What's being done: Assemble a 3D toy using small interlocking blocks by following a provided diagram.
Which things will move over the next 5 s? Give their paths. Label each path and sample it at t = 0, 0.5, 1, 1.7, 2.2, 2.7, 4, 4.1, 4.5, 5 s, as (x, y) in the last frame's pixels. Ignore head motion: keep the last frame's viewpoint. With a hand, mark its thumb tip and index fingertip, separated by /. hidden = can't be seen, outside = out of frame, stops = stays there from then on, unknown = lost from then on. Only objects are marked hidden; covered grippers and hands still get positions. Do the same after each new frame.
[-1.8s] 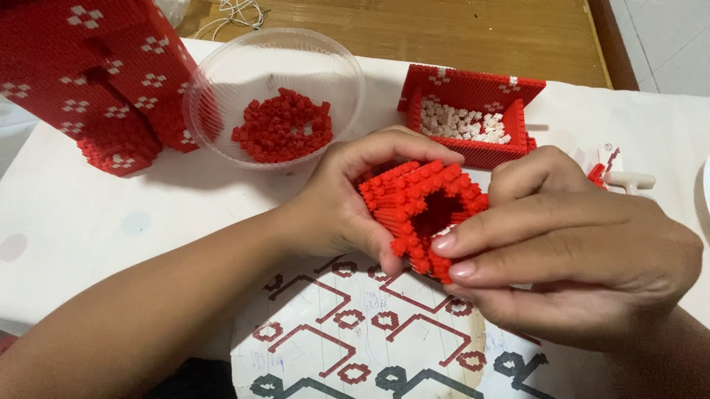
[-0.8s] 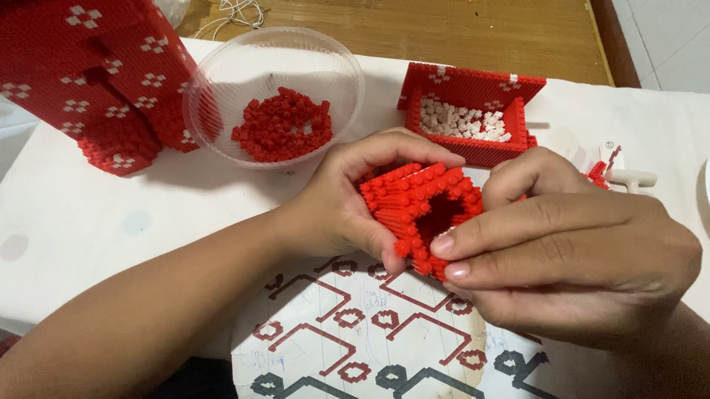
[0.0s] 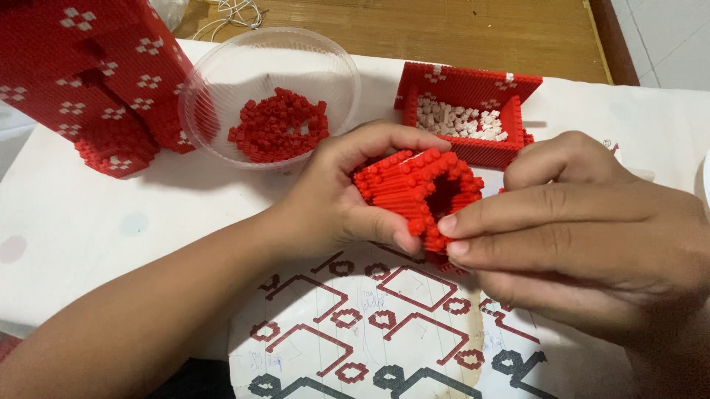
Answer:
hollow red block assembly with white flower marks: (419, 196) (419, 158) (412, 161) (430, 175) (421, 180) (429, 219) (413, 189) (412, 197) (409, 205) (408, 213)
left hand: (414, 248)/(438, 148) (426, 172)/(429, 140) (425, 177)/(428, 146) (418, 163)/(411, 160) (441, 215)/(436, 145) (421, 190)/(421, 167) (442, 258)/(430, 151) (447, 268)/(429, 155) (446, 280)/(434, 175) (443, 286)/(444, 195)
right hand: (465, 272)/(451, 241) (444, 185)/(484, 148) (458, 191)/(477, 156) (455, 209)/(483, 153) (458, 221)/(489, 184) (504, 214)/(470, 142) (462, 238)/(465, 177) (467, 242)/(470, 185) (477, 250)/(467, 198) (480, 271)/(473, 205)

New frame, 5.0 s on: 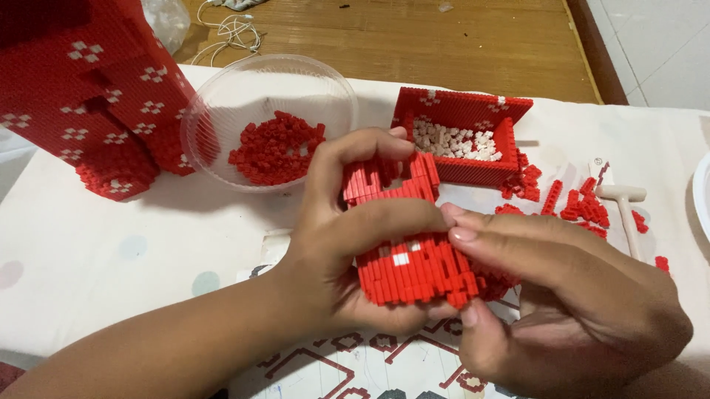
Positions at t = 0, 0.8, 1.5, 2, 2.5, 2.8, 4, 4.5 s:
hollow red block assembly with white flower marks: (406, 235) (407, 233) (407, 218) (409, 216) (408, 219) (410, 225) (407, 234) (415, 226)
left hand: (442, 307)/(441, 218) (443, 296)/(437, 217) (436, 260)/(432, 197) (427, 242)/(429, 198) (433, 252)/(430, 199) (435, 264)/(429, 204) (436, 285)/(445, 215) (437, 278)/(436, 194)
right hand: (478, 290)/(469, 226) (463, 272)/(466, 235) (459, 254)/(460, 224) (454, 250)/(454, 216) (461, 259)/(463, 228) (461, 273)/(467, 232) (468, 298)/(463, 256) (443, 293)/(462, 204)

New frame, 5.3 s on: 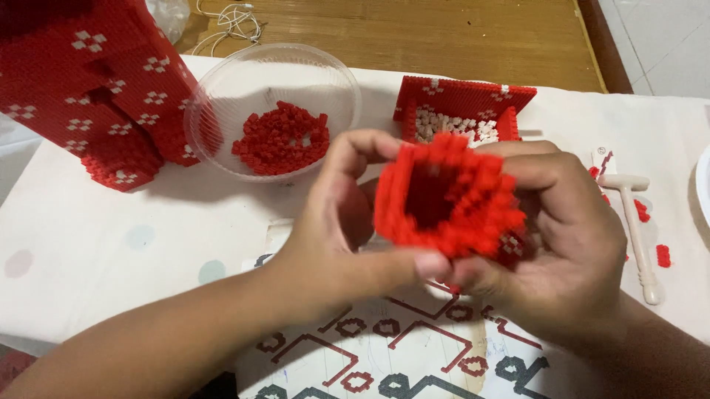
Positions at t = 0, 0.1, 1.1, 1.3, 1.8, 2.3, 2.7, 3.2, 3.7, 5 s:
hollow red block assembly with white flower marks: (447, 197) (439, 178) (422, 193) (423, 205) (426, 206) (439, 220) (438, 220) (437, 211) (434, 207) (418, 255)
left hand: (442, 273)/(411, 161) (422, 243)/(424, 157) (440, 261)/(421, 126) (445, 285)/(422, 132) (451, 296)/(426, 135) (458, 311)/(423, 149) (456, 308)/(413, 131) (463, 325)/(419, 137) (450, 297)/(428, 147) (338, 132)/(464, 210)
right hand: (459, 275)/(489, 177) (449, 256)/(487, 178) (471, 239)/(472, 198) (479, 254)/(473, 223) (475, 259)/(468, 258) (475, 307)/(465, 171) (475, 286)/(460, 171) (464, 288)/(459, 167) (487, 266)/(459, 168) (386, 325)/(470, 167)

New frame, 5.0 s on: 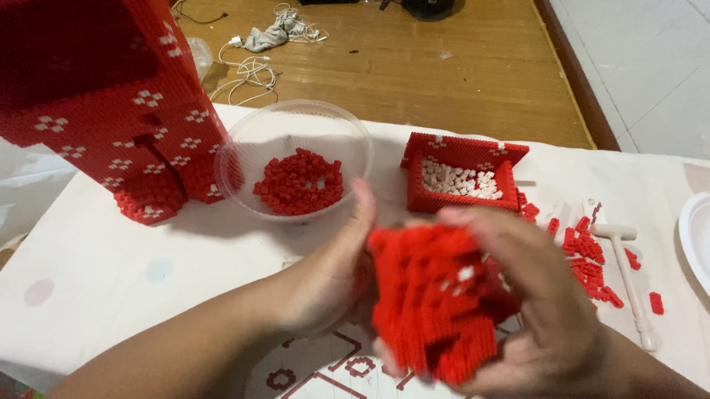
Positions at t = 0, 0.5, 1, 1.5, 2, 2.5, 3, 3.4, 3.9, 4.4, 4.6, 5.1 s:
hollow red block assembly with white flower marks: (430, 297) (435, 255) (402, 198) (397, 219) (428, 289) (420, 300) (418, 304) (424, 300) (429, 285) (425, 302) (428, 290) (423, 274)
left hand: (362, 186)/(469, 256) (456, 309)/(444, 187) (429, 257)/(382, 164) (424, 268)/(409, 172) (436, 337)/(450, 253) (441, 344)/(448, 282) (440, 352)/(446, 290) (445, 346)/(449, 281) (439, 305)/(429, 254) (449, 340)/(441, 291) (449, 326)/(442, 275) (453, 327)/(440, 234)
right hand: (399, 364)/(477, 221) (434, 320)/(484, 234) (417, 308)/(485, 233) (480, 308)/(485, 227) (487, 321)/(474, 272) (463, 330)/(456, 328) (466, 342)/(456, 332) (476, 340)/(466, 323) (475, 319)/(474, 288) (479, 330)/(477, 323) (489, 316)/(484, 289) (510, 295)/(511, 273)

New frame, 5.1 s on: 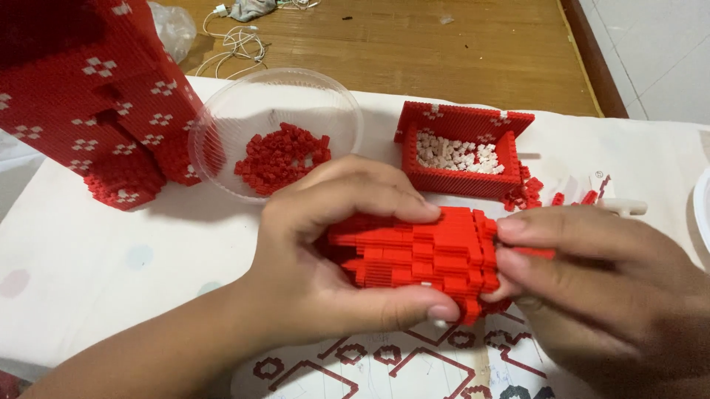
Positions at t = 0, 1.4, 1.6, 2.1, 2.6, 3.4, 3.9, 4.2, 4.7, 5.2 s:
hollow red block assembly with white flower marks: (413, 257) (415, 236) (419, 233) (421, 227) (417, 225) (410, 212) (410, 211) (411, 212) (410, 216) (409, 220)
left hand: (444, 318)/(430, 212) (455, 288)/(438, 234) (452, 281)/(433, 228) (450, 274)/(425, 232) (454, 271)/(426, 232) (437, 254)/(436, 216) (440, 260)/(434, 214) (449, 260)/(431, 217) (448, 259)/(428, 222) (446, 261)/(436, 225)
right hand: (509, 276)/(511, 253) (472, 274)/(492, 257) (496, 264)/(515, 252) (492, 268)/(496, 239) (494, 266)/(490, 252) (481, 241)/(492, 202) (484, 236)/(487, 209) (483, 248)/(487, 216) (486, 253)/(478, 228) (481, 263)/(480, 239)

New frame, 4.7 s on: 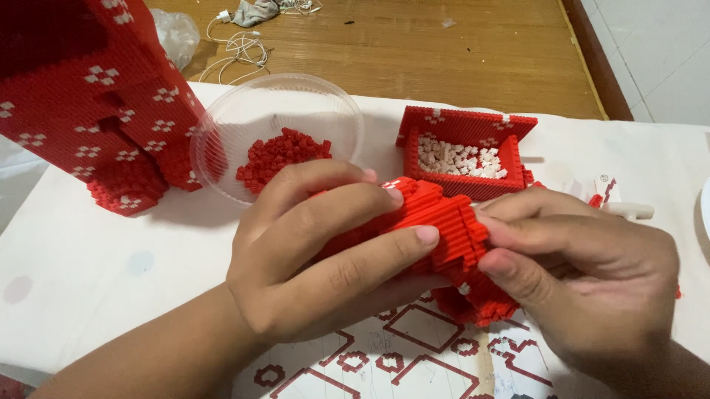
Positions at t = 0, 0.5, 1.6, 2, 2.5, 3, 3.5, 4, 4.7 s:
hollow red block assembly with white flower marks: (408, 222) (407, 226) (416, 247) (415, 246) (418, 245) (418, 252) (409, 269) stops
left hand: (446, 267)/(425, 229) (444, 269)/(433, 232) (446, 299)/(454, 248) (446, 293)/(456, 247) (450, 306)/(444, 223) (430, 284)/(430, 196) (279, 173)/(384, 158) (267, 176)/(392, 170) (273, 173)/(393, 177)
right hand: (487, 259)/(478, 233) (481, 269)/(481, 245) (492, 304)/(486, 219) (486, 300)/(484, 221) (505, 296)/(482, 197) (436, 330)/(457, 190) (427, 355)/(469, 217) (424, 358)/(453, 225) (424, 356)/(445, 225)

